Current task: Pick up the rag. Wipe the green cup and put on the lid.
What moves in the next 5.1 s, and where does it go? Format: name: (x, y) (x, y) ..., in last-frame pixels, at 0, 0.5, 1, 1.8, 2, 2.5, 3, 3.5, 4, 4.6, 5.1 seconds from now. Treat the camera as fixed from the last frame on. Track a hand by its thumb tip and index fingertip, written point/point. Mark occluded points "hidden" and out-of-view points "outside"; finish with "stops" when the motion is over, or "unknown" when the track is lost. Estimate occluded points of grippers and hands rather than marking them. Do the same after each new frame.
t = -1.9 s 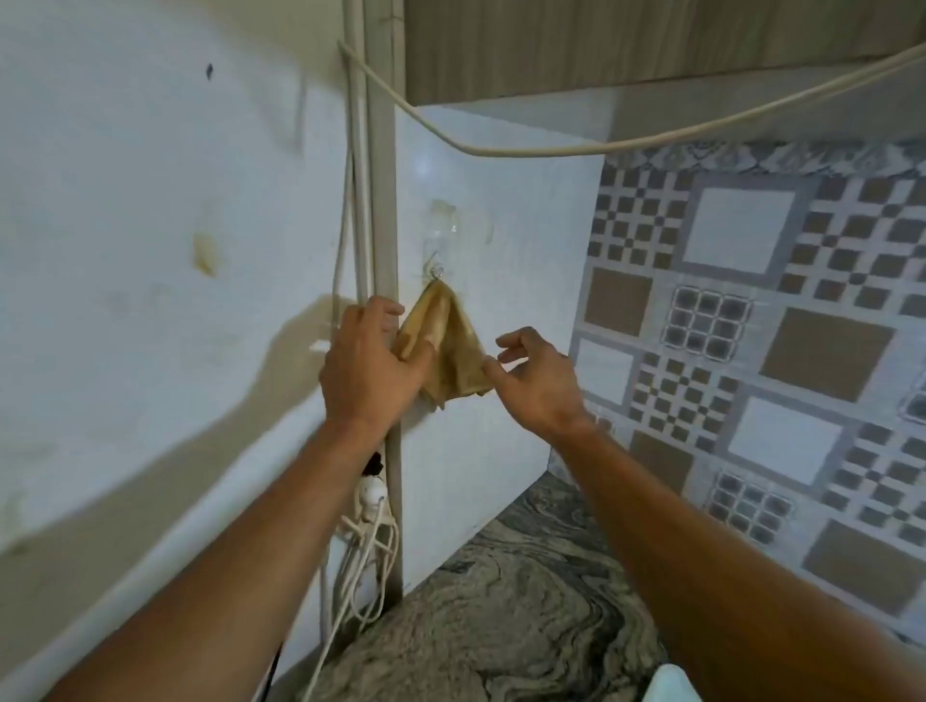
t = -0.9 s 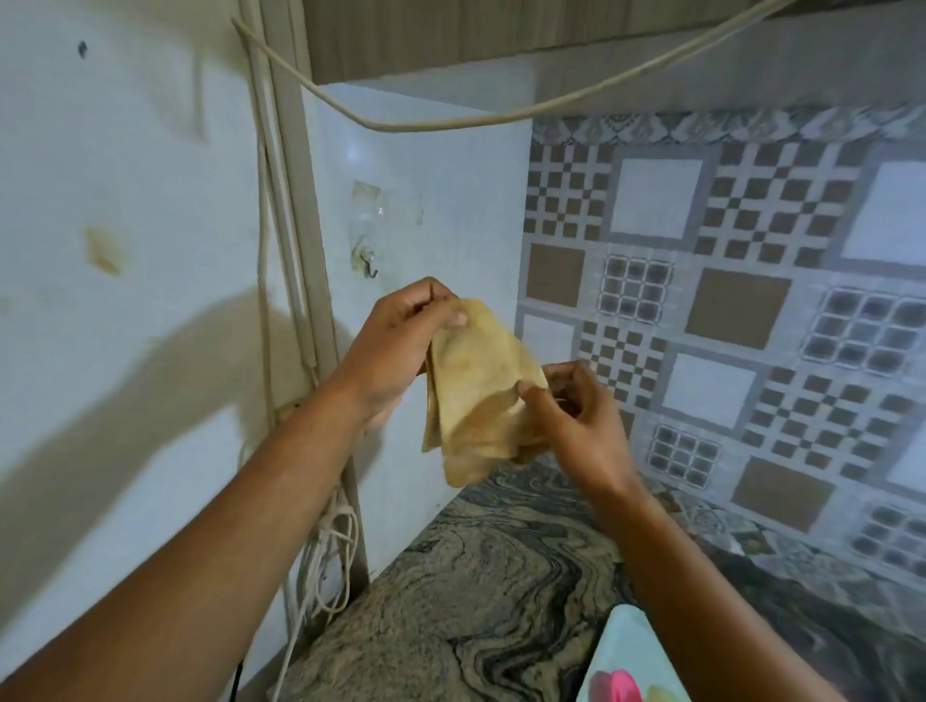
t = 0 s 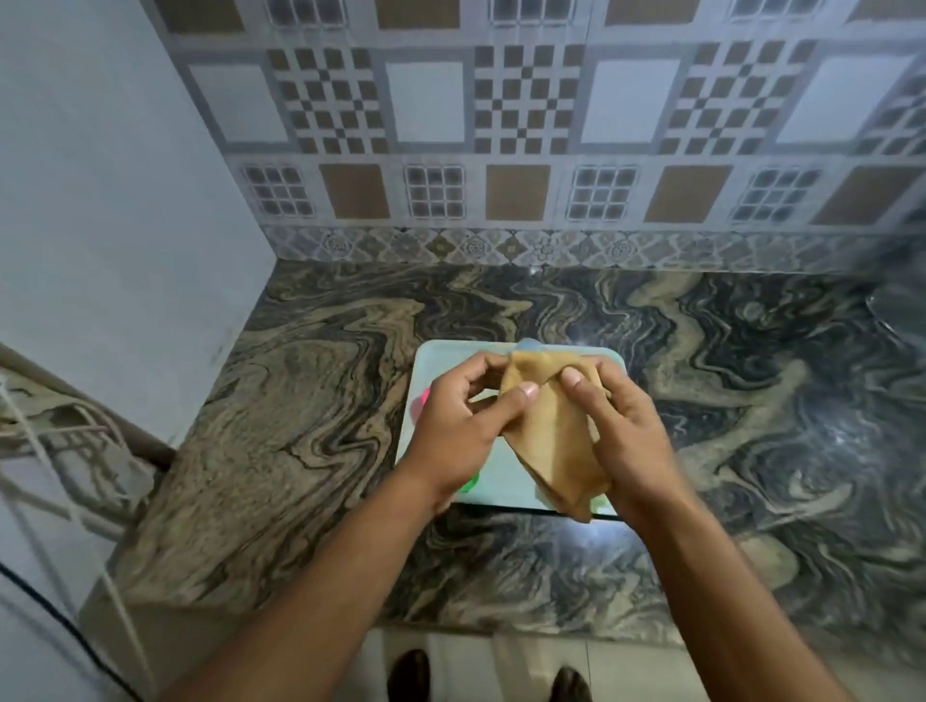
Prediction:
tan cloth rag: (556, 427) (645, 477) (708, 487) (798, 552) (797, 550) (832, 426) (711, 343) (719, 361) (713, 381) (737, 348) (701, 379)
translucent green cup: hidden (578, 484) (578, 484) (624, 482) (652, 448) (645, 364) (584, 344) (560, 314) (574, 300) (568, 308) (585, 313)
left hand: (532, 390)/(531, 377) (472, 435)/(473, 421) (597, 509)/(565, 459) (601, 493)/(643, 456) (641, 477)/(657, 417) (656, 418)/(623, 304) (627, 404)/(579, 288) (596, 367)/(495, 281) (594, 357)/(512, 255) (599, 374)/(503, 280) (604, 376)/(542, 263)
right hand: (559, 374)/(551, 376) (637, 444)/(637, 441) (709, 443)/(702, 451) (796, 513)/(794, 513) (792, 509)/(797, 497) (803, 389)/(838, 377) (639, 321)/(682, 318) (695, 328)/(708, 330) (670, 348)/(697, 358) (702, 305)/(727, 318) (655, 347)/(678, 344)

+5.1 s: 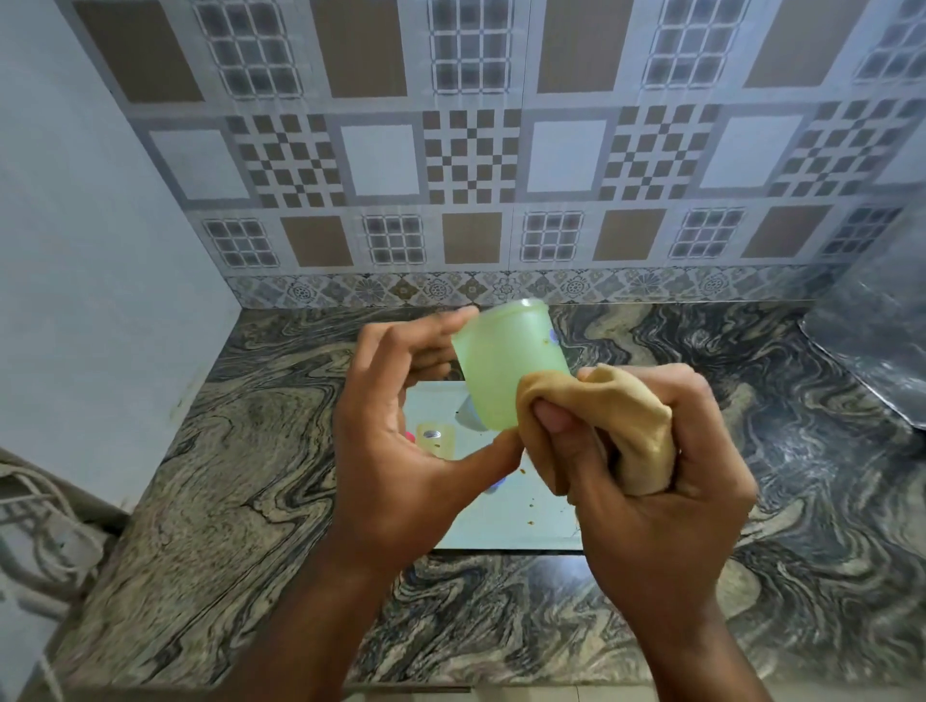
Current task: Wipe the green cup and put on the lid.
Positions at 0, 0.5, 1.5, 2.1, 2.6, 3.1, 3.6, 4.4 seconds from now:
tan cloth rag: (600, 423) (632, 375) (596, 403) (579, 426) (596, 406) (607, 347) (593, 414) (618, 452)
translucent green cup: (509, 362) (482, 375) (502, 379) (474, 357) (480, 353) (508, 380) (491, 378) (501, 377)
left hand: (530, 419)/(467, 318) (515, 421)/(449, 322) (537, 423)/(477, 331) (496, 410)/(422, 302) (509, 414)/(427, 316) (520, 432)/(461, 343) (525, 425)/(452, 322) (508, 437)/(447, 338)
right hand: (559, 396)/(580, 391) (593, 342)/(620, 353) (544, 385)/(567, 376) (538, 401)/(552, 393) (558, 372)/(583, 372) (564, 326)/(577, 326) (547, 390)/(567, 385) (579, 421)/(606, 416)

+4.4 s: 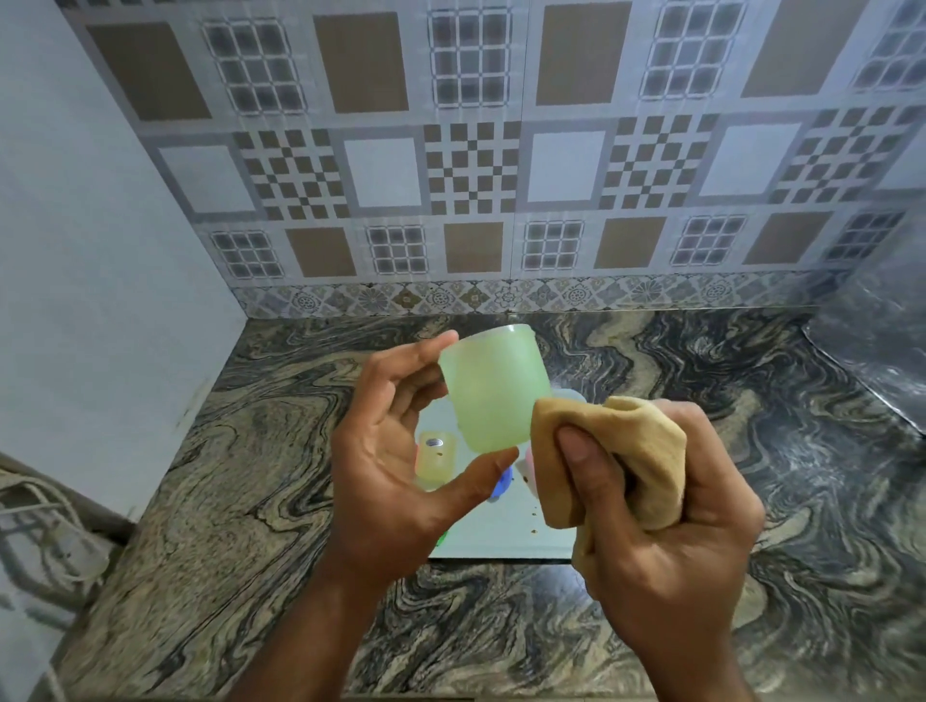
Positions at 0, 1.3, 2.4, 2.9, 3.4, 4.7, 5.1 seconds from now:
tan cloth rag: (611, 460) (635, 391) (522, 468) (495, 498) (545, 498) (522, 497) (531, 466)
translucent green cup: (496, 386) (479, 380) (414, 410) (302, 548) stops
green lid with knob: (441, 538) (441, 538) (441, 538) (441, 538) (441, 538) (431, 466) (455, 483)
left hand: (505, 445)/(445, 348) (509, 435)/(431, 355) (432, 425)/(396, 379) (338, 560)/(299, 529) (408, 554)/(395, 547) (402, 477)/(399, 471) (432, 486)/(440, 498)
right hand: (573, 429)/(598, 425) (604, 356)/(617, 361) (502, 430)/(503, 421) (470, 459)/(471, 456) (518, 457)/(515, 454) (492, 478)/(510, 480) (497, 443)/(522, 460)

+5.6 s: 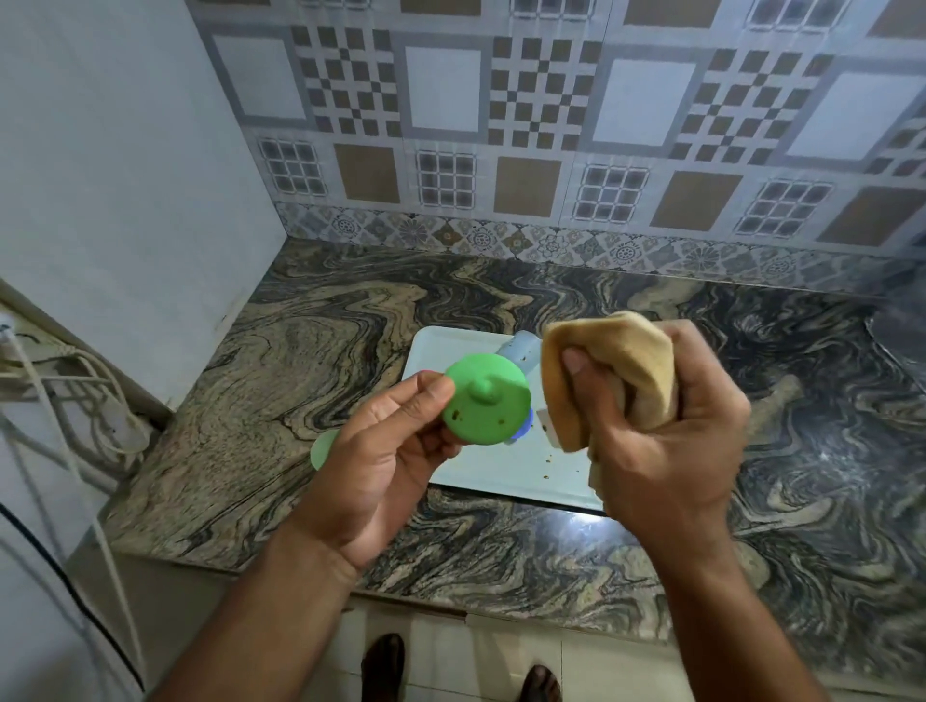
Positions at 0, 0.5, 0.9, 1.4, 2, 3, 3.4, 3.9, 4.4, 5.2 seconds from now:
tan cloth rag: (609, 376) (569, 342) (582, 366) (562, 368) (600, 367) (593, 353) (599, 357) (630, 324) (605, 371) (607, 326)
green lid with knob: (485, 398) (510, 437) (489, 390) (488, 387) (477, 378) (506, 342) (512, 349) (536, 372) (512, 364) (544, 396)
left hand: (449, 394)/(460, 396) (487, 392)/(489, 410) (477, 361)/(474, 374) (472, 352)/(483, 370) (465, 354)/(457, 363) (526, 370)/(534, 342) (518, 373)/(535, 346) (526, 384)/(538, 371) (508, 368)/(523, 342) (536, 397)/(547, 378)
right hand: (575, 355)/(598, 361) (531, 336)/(556, 339) (541, 359)/(553, 349) (521, 360)/(542, 356) (538, 380)/(585, 362) (556, 331)/(590, 341) (565, 341)/(597, 341) (601, 305)/(625, 333) (568, 354)/(596, 353) (568, 306)/(605, 328)

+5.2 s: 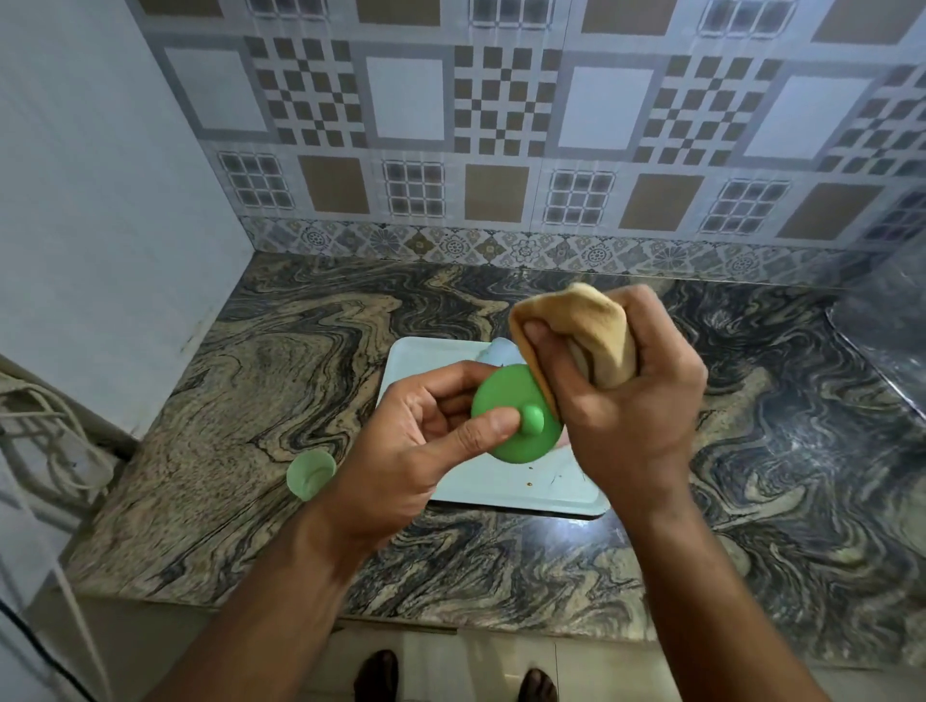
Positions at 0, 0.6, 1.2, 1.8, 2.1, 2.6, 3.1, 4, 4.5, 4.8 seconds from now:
tan cloth rag: (576, 339) (578, 385) (572, 388) (548, 388) (543, 390) (537, 394) (546, 398) (486, 423) (473, 435) (481, 435)
green lid with knob: (517, 414) (494, 376) (494, 372) (407, 397) (402, 380) (436, 371) (462, 365) (227, 440) (253, 483) (261, 479)
left hand: (509, 415)/(520, 393) (485, 383)/(504, 356) (486, 393)/(469, 377) (444, 398)/(434, 396) (442, 393)/(432, 371) (489, 407)/(449, 383) (456, 385)/(451, 349) (300, 424)/(288, 419) (313, 473)/(295, 471) (318, 473)/(300, 469)
right hand: (537, 320)/(575, 340) (542, 360)/(558, 353) (541, 362)/(555, 353) (516, 359)/(526, 351) (524, 359)/(539, 372) (512, 370)/(525, 373) (522, 374)/(536, 370) (461, 411)/(477, 408) (443, 425)/(459, 414) (455, 424)/(473, 418)

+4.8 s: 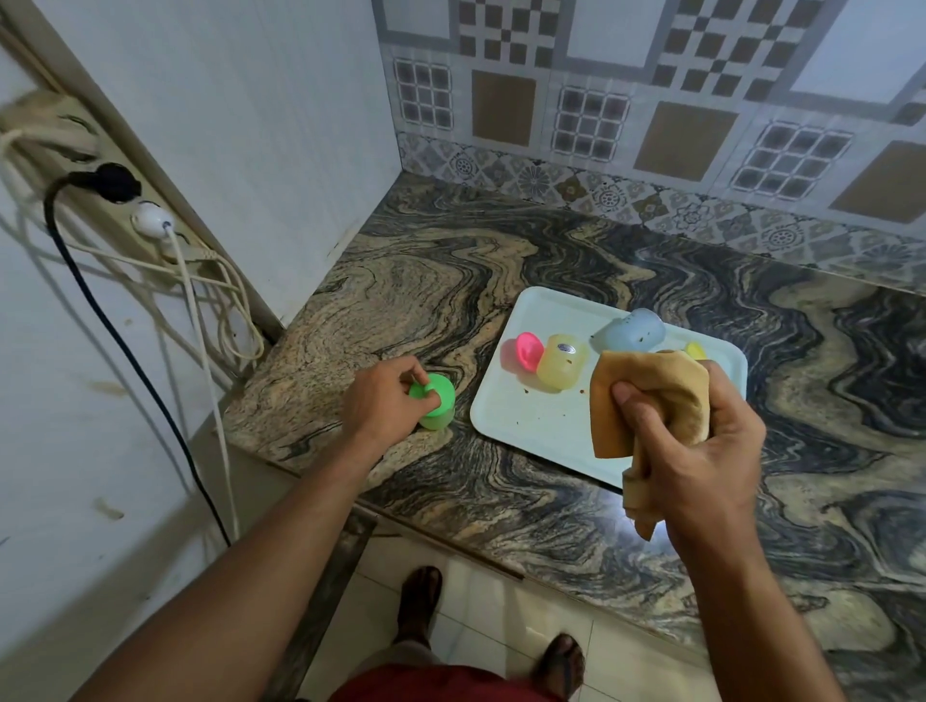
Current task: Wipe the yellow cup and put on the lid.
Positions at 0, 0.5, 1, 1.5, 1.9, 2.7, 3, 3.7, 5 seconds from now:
tan cloth rag: (650, 410) (708, 421) (791, 484) (795, 441) (854, 381) (912, 396) outside (922, 341) outside
green lid with knob: (434, 394) (471, 383) stops
translucent yellow cup: (561, 360) (561, 360) (572, 360) (637, 331) (718, 314) (828, 274) (859, 301) (840, 259) (826, 255)
left hand: (438, 399)/(424, 391) (479, 381)/(467, 345) (552, 388)/(561, 336) (616, 378)/(633, 289) (708, 386)/(706, 247) (759, 372)/(710, 208) (759, 387)/(760, 238) (767, 357)/(719, 208) (751, 357)/(672, 228)
right hand: (623, 390)/(641, 388) (675, 400)/(698, 407) (761, 460)/(781, 463) (770, 415)/(784, 415) (790, 336)/(860, 350) (845, 345)/(915, 354) (860, 272)/(894, 276) (853, 297)/(904, 298) outside

